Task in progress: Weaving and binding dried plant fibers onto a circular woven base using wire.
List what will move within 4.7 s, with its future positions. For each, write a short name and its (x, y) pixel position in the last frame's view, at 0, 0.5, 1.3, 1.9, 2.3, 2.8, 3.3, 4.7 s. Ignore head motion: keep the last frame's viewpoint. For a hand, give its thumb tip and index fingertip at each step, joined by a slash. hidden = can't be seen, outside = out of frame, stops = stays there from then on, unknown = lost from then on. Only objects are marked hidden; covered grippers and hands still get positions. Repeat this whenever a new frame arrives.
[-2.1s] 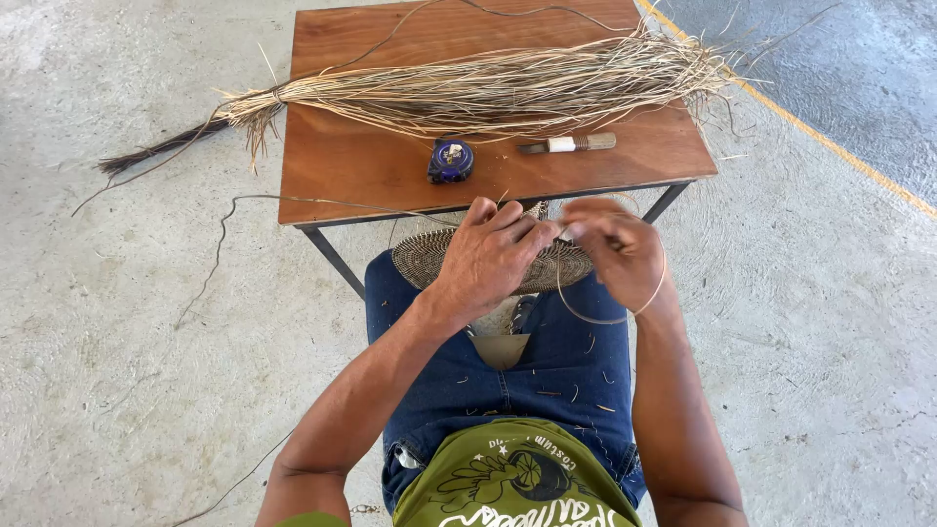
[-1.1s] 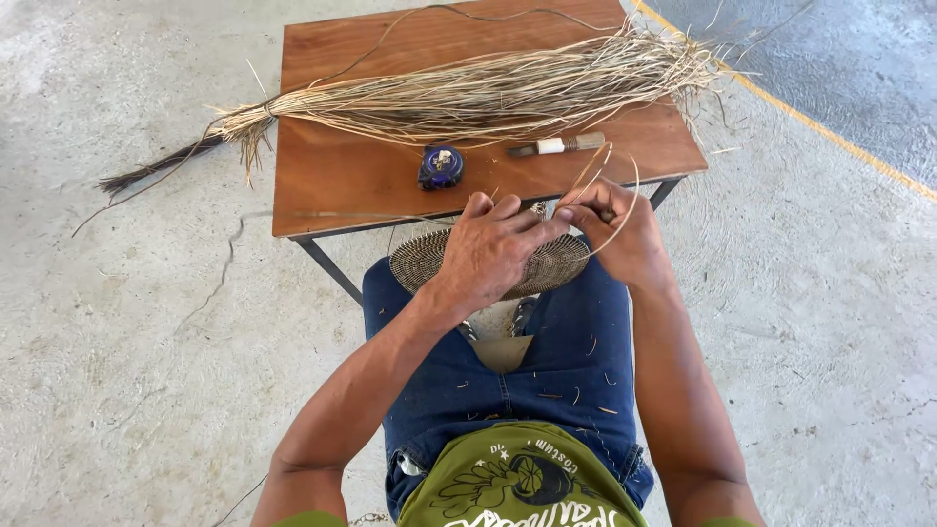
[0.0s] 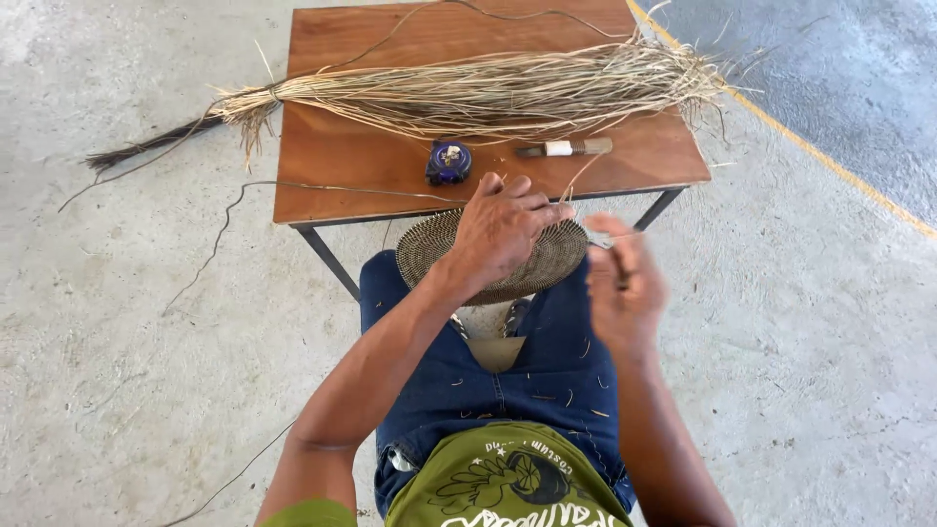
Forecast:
pale fiber weaving strand: (593, 164) (591, 234) (638, 154) (634, 153) (562, 165) (568, 161) (569, 172) (630, 316)
blue-handled awl: (619, 274) (629, 278) (595, 252) (605, 215) (578, 261) (626, 280) (911, 436) (594, 273)
left hand: (546, 225)/(568, 210) (546, 228)/(573, 210) (539, 221)/(544, 207) (538, 230)/(570, 210) (536, 224)/(562, 208) (541, 229)/(563, 211) (541, 230)/(564, 216) (540, 240)/(556, 221)
right hand: (594, 246)/(596, 225) (625, 245)/(619, 236) (573, 225)/(577, 218) (575, 202)/(578, 196) (561, 234)/(567, 225) (598, 256)/(601, 254) (668, 277)/(663, 272) (566, 221)/(570, 218)

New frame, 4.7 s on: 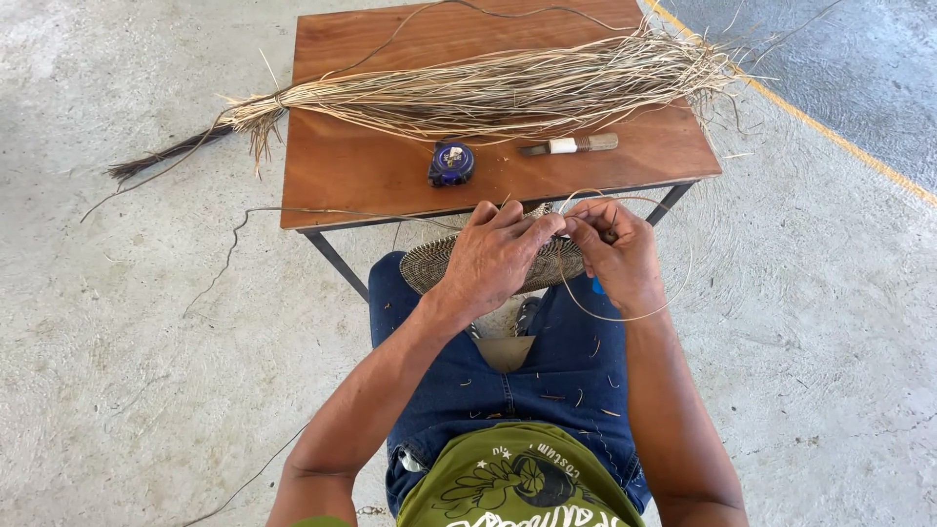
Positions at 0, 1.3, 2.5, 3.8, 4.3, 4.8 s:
pale fiber weaving strand: (637, 318) (626, 218) (577, 166) (634, 151) (585, 169) (552, 177)
blue-handled awl: (599, 275) (607, 221) hidden hidden hidden hidden
right hand: (570, 223)/(573, 219) (565, 206)/(568, 200) (591, 253)/(581, 244) (568, 195)/(571, 183) (560, 241)/(560, 234) (565, 327)/(555, 325)

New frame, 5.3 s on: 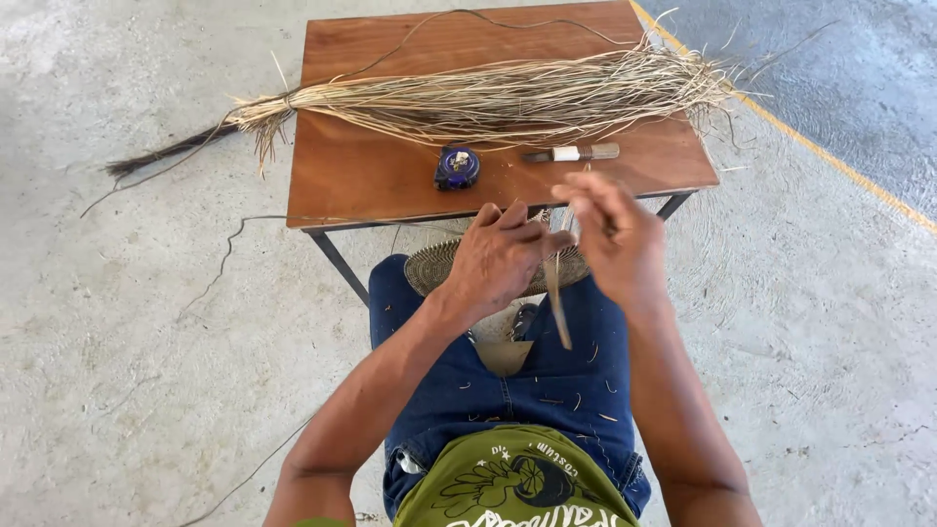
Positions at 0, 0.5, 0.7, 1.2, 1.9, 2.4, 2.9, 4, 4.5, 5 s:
pale fiber weaving strand: (559, 310) (610, 318) (631, 310) (632, 319) (631, 320) (630, 336) (630, 332) (606, 325) (640, 252) (634, 208)
blue-handled awl: hidden (596, 279) (595, 278) (596, 280) (594, 282) (595, 285) (593, 286) hidden (599, 269) (601, 226)
left hand: (546, 253)/(570, 237) (538, 243)/(557, 224) (537, 244)/(557, 222) (543, 248)/(556, 228) (543, 250)/(551, 231) (546, 253)/(554, 229) (545, 253)/(551, 232) (543, 248)/(548, 236) (538, 250)/(549, 236) (539, 253)/(566, 238)
right hand: (575, 200)/(571, 183) (567, 222)/(571, 215) (571, 219)/(573, 213) (569, 220)/(573, 215) (568, 227)/(571, 221) (570, 229)/(574, 223) (566, 231)/(569, 225) (572, 229)/(567, 219) (570, 244)/(578, 238) (564, 223)/(566, 217)

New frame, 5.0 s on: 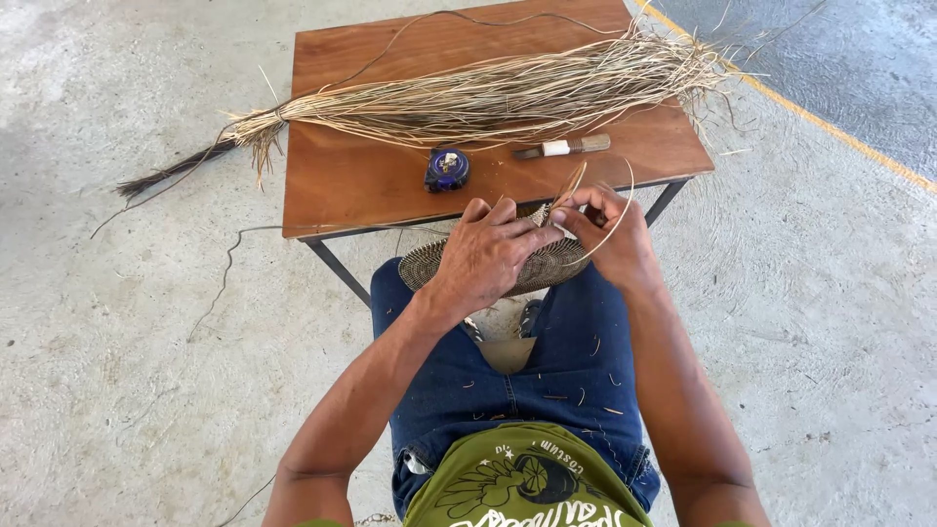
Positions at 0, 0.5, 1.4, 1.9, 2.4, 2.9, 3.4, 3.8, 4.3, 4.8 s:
circular woven base: (495, 266) (492, 266) (492, 271) (506, 280) (508, 296) (504, 292) (513, 280) (505, 270) stops
pale fiber weaving strand: (630, 198) (551, 223) (701, 221) (629, 421) (689, 480) (690, 468) (631, 433) (621, 380) (704, 297) (708, 188)
blue-handled awl: (597, 218) (607, 240) (632, 297) (609, 302) (605, 326) (600, 320) (612, 304) (601, 282) (603, 286) (604, 268)
left hand: (534, 248)/(561, 232) (533, 244)/(558, 226) (530, 255)/(554, 226) (509, 300)/(511, 284) (507, 322)/(518, 306) (509, 334)/(518, 321) (511, 298)/(532, 274) (509, 257)/(521, 244) (541, 245)/(548, 226) (541, 241)/(537, 231)
right hand: (559, 217)/(561, 211) (567, 263)/(568, 260) (596, 263)/(585, 261) (576, 288)/(576, 269) (560, 314)/(567, 300) (554, 305)/(563, 295) (570, 289)/(575, 279) (561, 266)/(565, 258) (578, 244)/(583, 238) (572, 239)/(574, 232)

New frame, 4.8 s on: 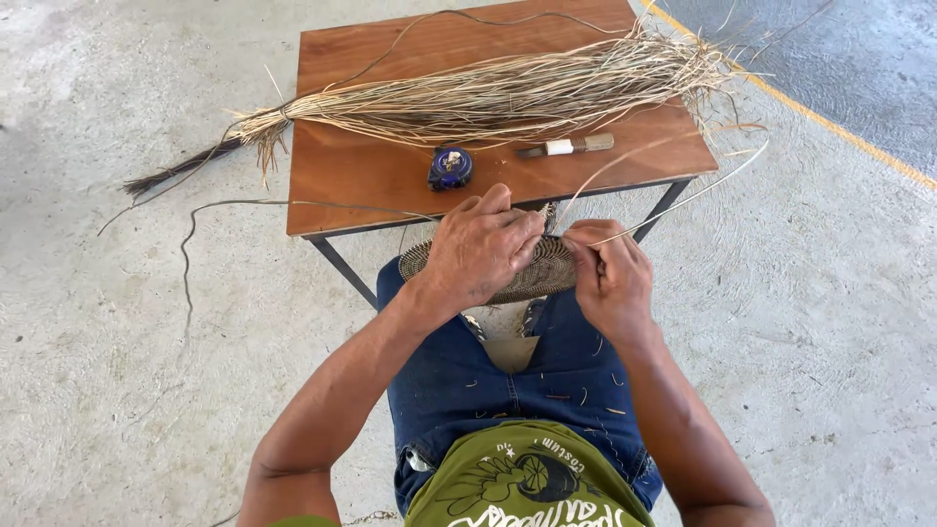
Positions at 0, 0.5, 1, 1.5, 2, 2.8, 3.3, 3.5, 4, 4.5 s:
pale fiber weaving strand: (703, 187) (622, 150) (557, 168) (564, 260) (560, 314) (625, 328) (626, 330) (625, 326) (617, 300) (615, 250)
blue-handled awl: (600, 268) (607, 213) hidden hidden hidden hidden hidden hidden hidden hidden
left hand: (537, 242)/(533, 231) (525, 241)/(566, 225) (527, 233)/(557, 214) (525, 237)/(559, 222) (527, 265)/(562, 249) (527, 262)/(552, 232) (522, 262)/(551, 236) (524, 263)/(551, 236) (530, 258)/(538, 239) (539, 252)/(534, 235)
right hand: (568, 239)/(570, 233) (558, 216)/(559, 208) (549, 243)/(556, 236) (670, 351)/(654, 332) (555, 219)/(549, 201) (564, 230)/(564, 224) (560, 237)/(563, 230) (558, 241)/(556, 230) (548, 237)/(552, 207) (564, 251)/(568, 245)

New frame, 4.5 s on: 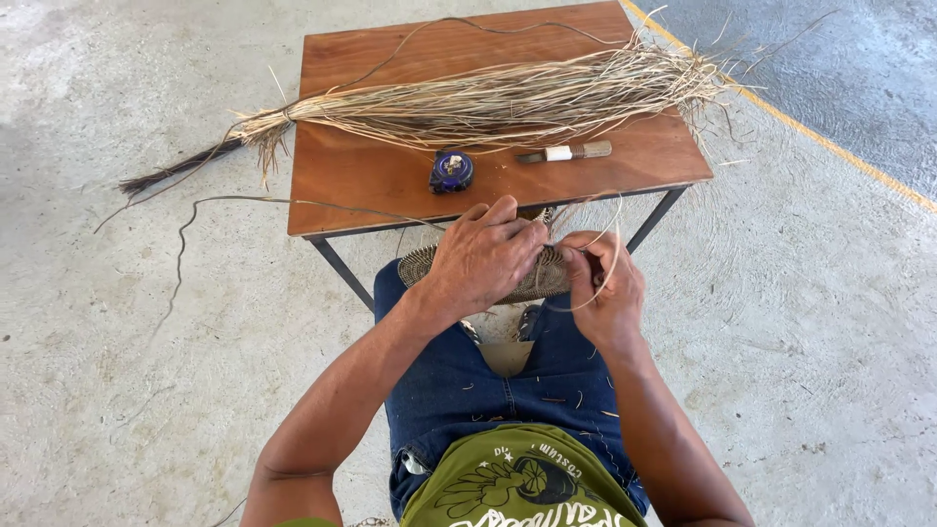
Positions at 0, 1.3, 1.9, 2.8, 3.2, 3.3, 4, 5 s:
pale fiber weaving strand: (616, 249) (558, 221) (609, 278) (598, 318) (625, 141) (649, 126) (536, 156) (691, 303)
blue-handled awl: hidden (646, 287) (617, 306) (602, 249) (596, 230) hidden hidden (806, 358)
left hand: (541, 251)/(536, 233) (541, 235)/(561, 214) (538, 230)/(558, 212) (540, 237)/(538, 221) (545, 237)/(550, 220) (540, 236)/(559, 213) (536, 226)/(556, 204) (529, 224)/(544, 207)
right hand: (565, 249)/(570, 244) (608, 253)/(602, 247) (642, 285)/(618, 286) (542, 257)/(551, 241) (572, 213)/(570, 206) (569, 208)/(569, 206) (543, 228)/(548, 215) (739, 313)/(756, 304)

